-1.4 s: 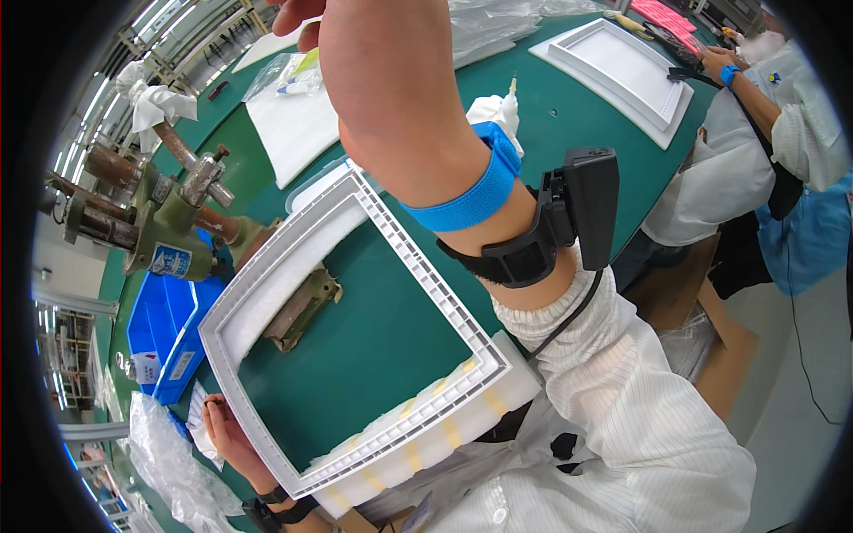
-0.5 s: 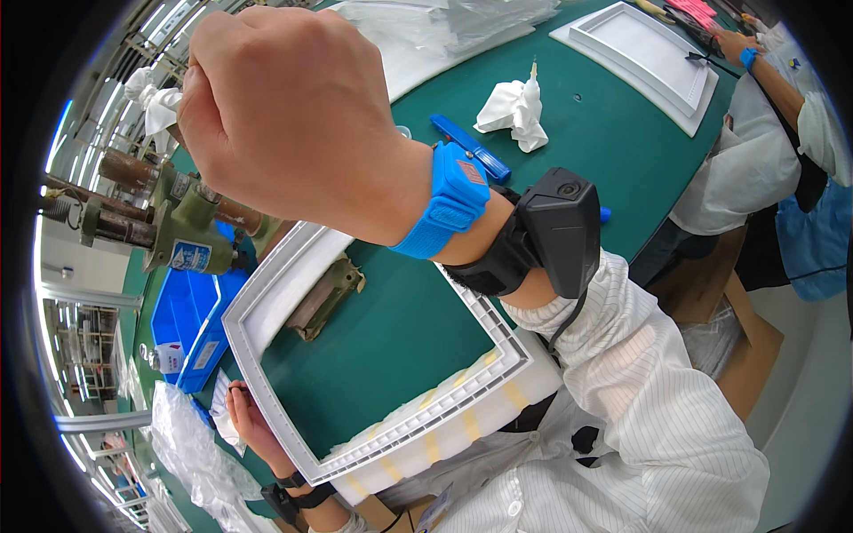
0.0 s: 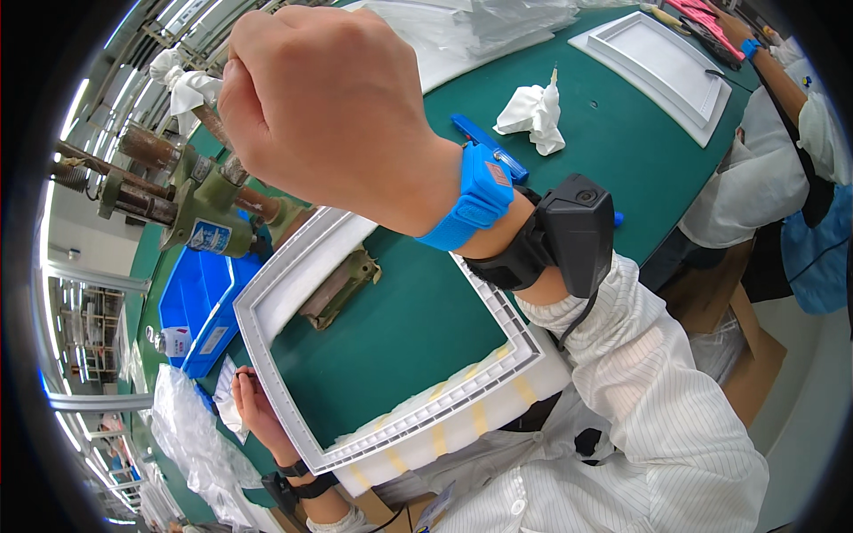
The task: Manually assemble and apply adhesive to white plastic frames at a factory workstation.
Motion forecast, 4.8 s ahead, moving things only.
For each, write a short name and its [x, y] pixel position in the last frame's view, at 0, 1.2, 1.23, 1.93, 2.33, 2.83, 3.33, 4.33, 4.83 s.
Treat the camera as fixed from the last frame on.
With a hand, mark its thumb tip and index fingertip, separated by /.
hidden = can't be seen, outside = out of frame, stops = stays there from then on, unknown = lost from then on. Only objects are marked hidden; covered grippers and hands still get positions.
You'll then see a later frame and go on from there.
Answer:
white plastic frame: [384, 328] [369, 324] [370, 324] [378, 329] [378, 337] [365, 333] [375, 323] stops
cloth-wrapped press lever: [197, 104] [197, 104] [197, 104] [197, 104] [197, 104] [197, 104] [197, 104] [267, 86] [231, 117]
small black piece: [248, 376] [294, 233] [295, 233] [289, 234] [289, 228] [284, 220] [287, 217] [291, 225] [292, 225]
left hand: [239, 381]/[243, 368] [296, 242]/[294, 234] [295, 242]/[293, 233] [289, 243]/[294, 237] [291, 238]/[295, 228] [285, 228]/[292, 225] [288, 226]/[292, 223] [292, 232]/[293, 229] [298, 236]/[293, 231]
right hand: [238, 87]/[262, 76] [409, 184]/[409, 149] [411, 185]/[409, 149] [414, 185]/[397, 162] [480, 458]/[446, 443] [455, 421]/[431, 427] [456, 436]/[422, 443] [213, 57]/[204, 62] [139, 54]/[131, 50]

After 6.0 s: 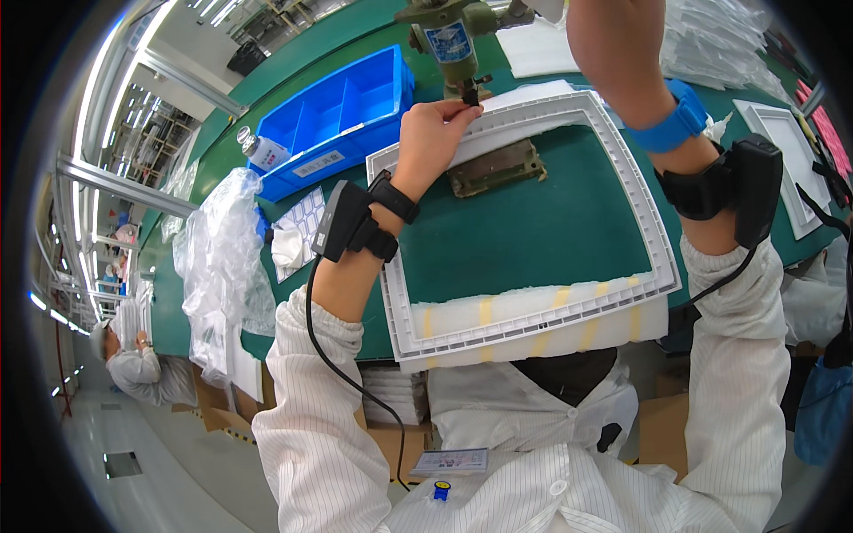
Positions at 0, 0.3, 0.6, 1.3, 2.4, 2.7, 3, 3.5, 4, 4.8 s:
cloth-wrapped press lever: [544, 8] [565, 24] [566, 24] [551, 56] [555, 82] [555, 80] [555, 89] [552, 87] outside outside
right hand: outside [599, 20]/outside [600, 22]/outside [600, 122]/[591, 115] [587, 181]/[586, 181] [592, 190]/[599, 188] [569, 192]/[578, 189] [565, 191]/[575, 188] outside outside

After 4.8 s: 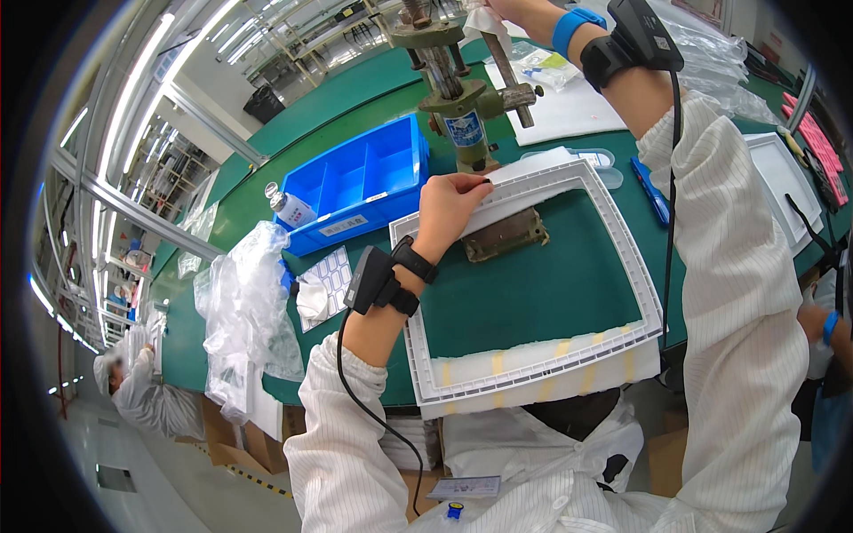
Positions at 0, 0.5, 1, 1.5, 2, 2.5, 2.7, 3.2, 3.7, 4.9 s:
white plastic frame: [528, 277] [527, 274] [530, 276] [526, 278] [527, 276] [529, 276] [527, 278] [528, 277] [526, 280] [579, 317]
cloth-wrapped press lever: [493, 40] [492, 26] [531, 125] [546, 148] [547, 167] [547, 166] [547, 166] [549, 150] [496, 48] [496, 48]
small black piece: [486, 181] [490, 181] [487, 178] [485, 178] [485, 178] [484, 178] [485, 178] [485, 177] [486, 180] [395, 226]
left hand: [490, 188]/[482, 182] [490, 185]/[482, 178] [491, 186]/[481, 182] [489, 188]/[479, 183] [490, 189]/[479, 185] [490, 184]/[476, 184] [490, 189]/[478, 185] [490, 187]/[479, 182] [489, 184]/[482, 180] [379, 230]/[389, 222]
right hand: outside outside [602, 119]/[572, 115] [594, 228]/[585, 223] [564, 250]/[572, 253] [559, 250]/[572, 251] [558, 250]/[570, 250] [581, 215]/[583, 214] [514, 9]/[504, 8] [717, 282]/[705, 284]

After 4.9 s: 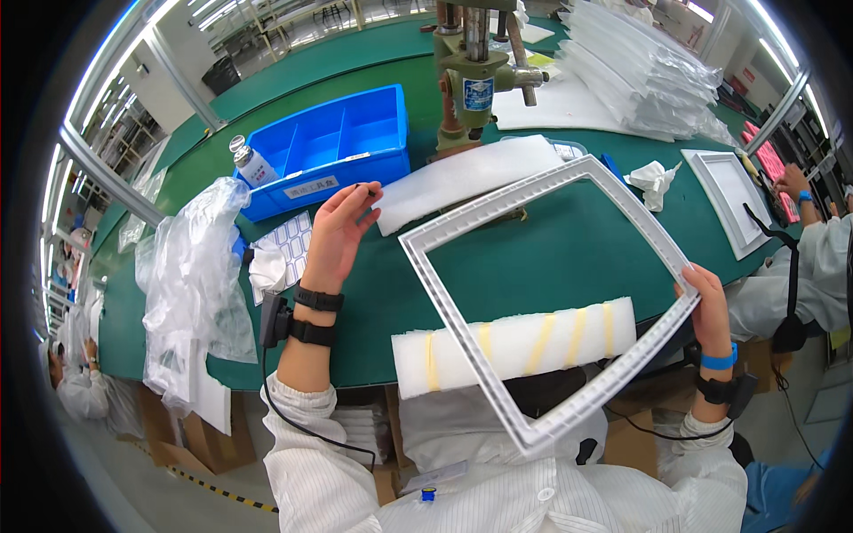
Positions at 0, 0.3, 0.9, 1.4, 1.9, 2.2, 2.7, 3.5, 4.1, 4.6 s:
white plastic frame: [549, 296] [548, 322] [510, 265] [510, 267] [507, 280] [500, 279] [505, 277] stops
cloth-wrapped press lever: [514, 37] [514, 37] [514, 37] [514, 37] [514, 37] [514, 37] [514, 37] [514, 37] [505, 39] [536, 31]
white foam strip: [467, 180] [469, 171] [468, 184] [466, 186] [470, 198] [468, 191] [476, 188] stops
small black piece: [372, 189] [382, 199] [382, 203] [376, 193] [375, 199] hidden hidden hidden [465, 156] [467, 157]
left hand: [355, 192]/[366, 185] [375, 201]/[386, 199] [376, 205]/[387, 203] [369, 198]/[377, 192] [370, 200]/[377, 196] [367, 203]/[375, 197] [341, 191]/[347, 186] [459, 151]/[455, 148] [469, 161]/[461, 156] [468, 162]/[460, 157]
right hand: [682, 265]/[670, 267] [644, 217]/[631, 224] [541, 150]/[541, 133] [563, 166]/[566, 155] [558, 172]/[554, 165] [556, 174]/[557, 175] [567, 169]/[567, 146] [631, 240]/[602, 212] outside outside

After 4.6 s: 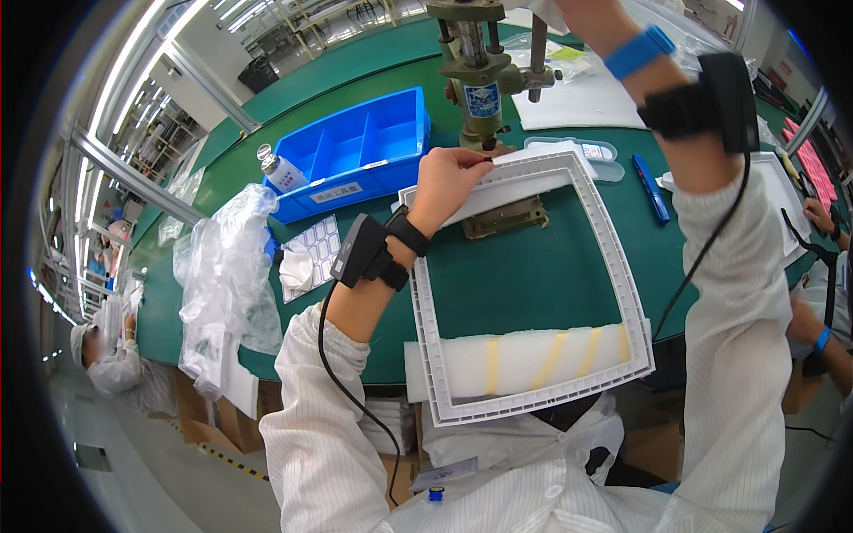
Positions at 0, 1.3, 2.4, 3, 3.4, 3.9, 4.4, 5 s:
cloth-wrapped press lever: [541, 27] [565, 138] [562, 141] [539, 56] [528, 46] [514, 35] [500, 24] [500, 24]
small black piece: [488, 160] [489, 156] [490, 157] [488, 150] [365, 178] [401, 221] [372, 245] [372, 241]
left hand: [489, 166]/[482, 160] [489, 167]/[479, 160] [492, 168]/[482, 160] [491, 157]/[483, 153] [370, 186]/[374, 176] [402, 229]/[403, 220] [386, 243]/[388, 233] [388, 240]/[387, 230]
right hand: outside [585, 229]/[585, 232] [565, 231]/[577, 232] outside [673, 101]/[657, 94] [629, 156]/[619, 161] [608, 165]/[597, 174] [601, 173]/[591, 179]

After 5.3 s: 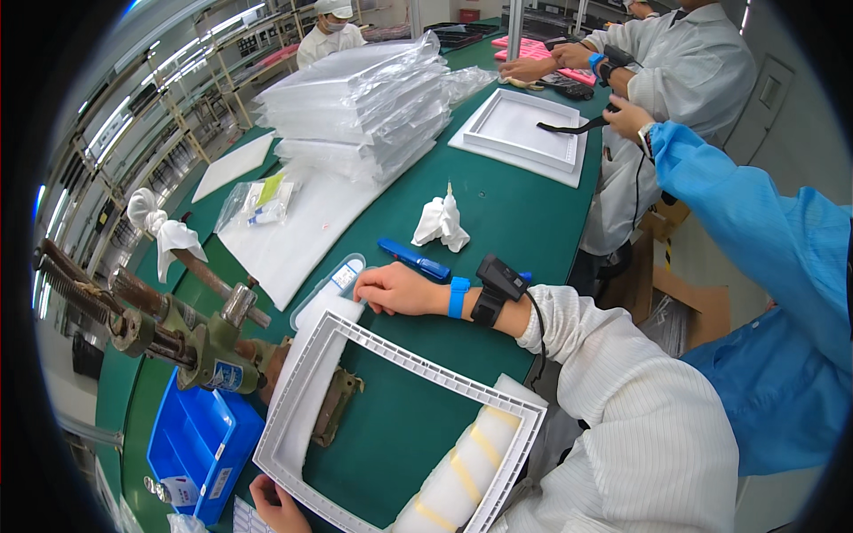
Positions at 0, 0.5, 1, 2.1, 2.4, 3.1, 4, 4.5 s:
small black piece: [272, 493] hidden hidden hidden hidden hidden [277, 473] [275, 467]
right hand: [362, 292]/[362, 301] [364, 301]/[364, 304] [365, 303]/[364, 304] [365, 303]/[361, 302] [364, 302]/[360, 302] [363, 302]/[359, 299] [377, 280]/[368, 278] [332, 245]/[329, 250]

